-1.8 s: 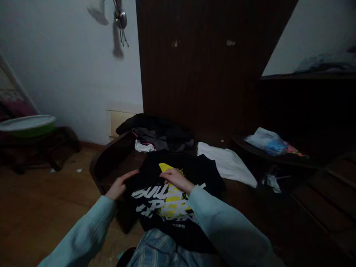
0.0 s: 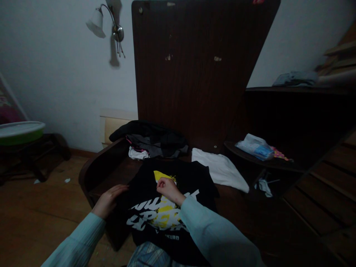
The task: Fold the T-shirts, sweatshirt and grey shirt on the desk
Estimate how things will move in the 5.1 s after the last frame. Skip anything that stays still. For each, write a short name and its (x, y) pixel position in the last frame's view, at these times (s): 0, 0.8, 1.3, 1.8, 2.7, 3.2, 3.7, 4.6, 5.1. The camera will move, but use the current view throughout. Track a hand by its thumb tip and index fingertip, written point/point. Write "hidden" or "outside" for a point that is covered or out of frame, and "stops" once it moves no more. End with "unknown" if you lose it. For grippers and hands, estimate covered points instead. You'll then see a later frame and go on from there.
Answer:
left hand: (115, 201)/(130, 192) (155, 175)/(153, 167) (152, 175)/(151, 167) (153, 175)/(151, 167) (178, 170)/(177, 174) (182, 172)/(184, 167) (174, 165)/(176, 165) (180, 175)/(182, 170) (176, 175)/(181, 170)
right hand: (159, 190)/(157, 190) (193, 173)/(192, 169) (205, 172)/(204, 174) (189, 182)/(187, 175) (208, 199)/(201, 194) (200, 200)/(198, 198) (195, 208)/(190, 206) (205, 200)/(198, 199) (177, 180)/(180, 169)

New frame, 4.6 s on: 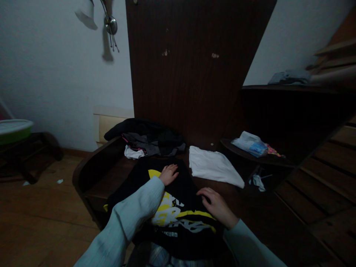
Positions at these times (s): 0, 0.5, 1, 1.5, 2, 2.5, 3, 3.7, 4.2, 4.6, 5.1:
black T-shirt with yellow and white print: (166, 203) (167, 204) (167, 204) (167, 204) (167, 204) (165, 206) (164, 206) (169, 196) (171, 192) (169, 196) (167, 197)
left hand: (177, 174)/(180, 168) (174, 174)/(179, 169) (165, 176)/(166, 173) (145, 171)/(147, 166) (145, 172)/(139, 164) (136, 173)/(133, 163) (140, 173)/(139, 170) (145, 160)/(150, 157) (160, 171)/(159, 163) (154, 177)/(155, 171) (131, 185)/(127, 186)
right hand: (203, 198)/(196, 197) (175, 179)/(177, 168) (174, 180)/(178, 170) (175, 181)/(178, 170) (176, 183)/(179, 172) (183, 175)/(182, 168) (180, 170)/(181, 170) (189, 159)/(187, 155) (177, 169)/(178, 161) (164, 174)/(163, 168) (156, 178)/(154, 171)

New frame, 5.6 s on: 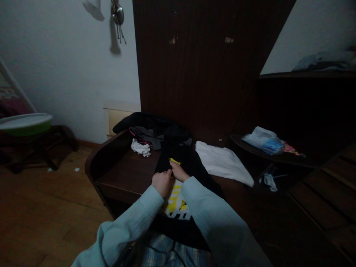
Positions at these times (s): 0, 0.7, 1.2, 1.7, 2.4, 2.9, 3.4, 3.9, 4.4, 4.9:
black T-shirt with yellow and white print: (180, 189) (178, 191) (179, 192) (179, 198) (182, 198) (186, 200) (182, 201) (183, 199) (184, 202) (176, 205)
left hand: (170, 178)/(169, 177) (151, 214)/(154, 205) (167, 203)/(169, 200) (167, 201)/(165, 191) (172, 194)/(170, 181) (183, 181)/(187, 174) (179, 157)/(179, 159) (176, 159)/(179, 152) (180, 160)/(180, 160) (178, 158)/(179, 157)
right hand: (167, 167)/(162, 163) (167, 166)/(163, 163) (167, 165)/(165, 159) (165, 168)/(164, 165) (188, 151)/(191, 147) (197, 165)/(198, 164) (179, 165)/(180, 160) (202, 191)/(207, 191) (216, 204)/(219, 210) (191, 243)/(178, 230)

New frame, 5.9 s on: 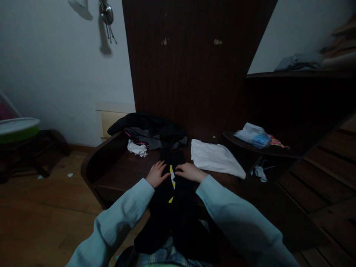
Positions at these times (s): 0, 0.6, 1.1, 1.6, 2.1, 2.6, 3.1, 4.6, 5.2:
left hand: (170, 174)/(169, 166) (157, 164)/(161, 162) (156, 166)/(159, 163) (157, 166)/(160, 161) (157, 165)/(160, 163) (157, 167)/(160, 166) (158, 168)/(161, 166) (160, 168)/(162, 164) (165, 171)/(169, 168)
right hand: (175, 173)/(174, 171) (171, 157)/(168, 157) (171, 159)/(166, 157) (172, 156)/(168, 153) (172, 158)/(170, 153) (182, 152)/(184, 147) (181, 154)/(180, 153) (174, 156)/(170, 155) (176, 156)/(176, 153)

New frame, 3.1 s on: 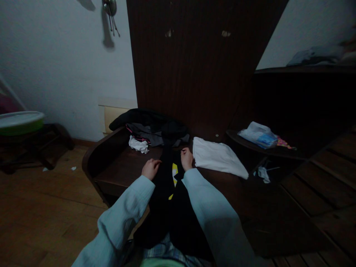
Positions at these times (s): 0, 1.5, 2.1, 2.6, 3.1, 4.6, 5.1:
black T-shirt with yellow and white print: (172, 195) (171, 194) (172, 194) (172, 196) (172, 197) (174, 173) (175, 174)
left hand: (158, 164)/(161, 163) (160, 165)/(163, 161) (165, 168)/(169, 165) (162, 167)/(164, 163) (166, 156)/(165, 157) (165, 184)/(164, 181) (177, 204)/(182, 192)
right hand: (183, 152)/(181, 151) (175, 154)/(171, 152) (177, 153)/(177, 150) (184, 158)/(184, 155) (181, 157)/(180, 158) (175, 168)/(176, 170) (173, 169)/(174, 167)

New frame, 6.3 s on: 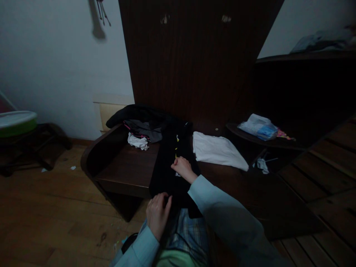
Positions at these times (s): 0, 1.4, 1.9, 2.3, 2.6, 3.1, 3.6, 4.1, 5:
left hand: (170, 199)/(169, 199) (155, 185)/(154, 181) (164, 185)/(168, 183) (189, 204)/(185, 203) (192, 208)/(192, 213) (195, 207)/(188, 213) (181, 200)/(175, 209) (174, 202)/(171, 211) (173, 197)/(174, 202)
right hand: (174, 166)/(174, 167) (175, 162)/(172, 159) (177, 162)/(173, 158) (178, 161)/(179, 158) (182, 164)/(185, 164) (180, 163)/(181, 163) (179, 154)/(181, 156) (179, 149)/(181, 155) (199, 197)/(200, 197)

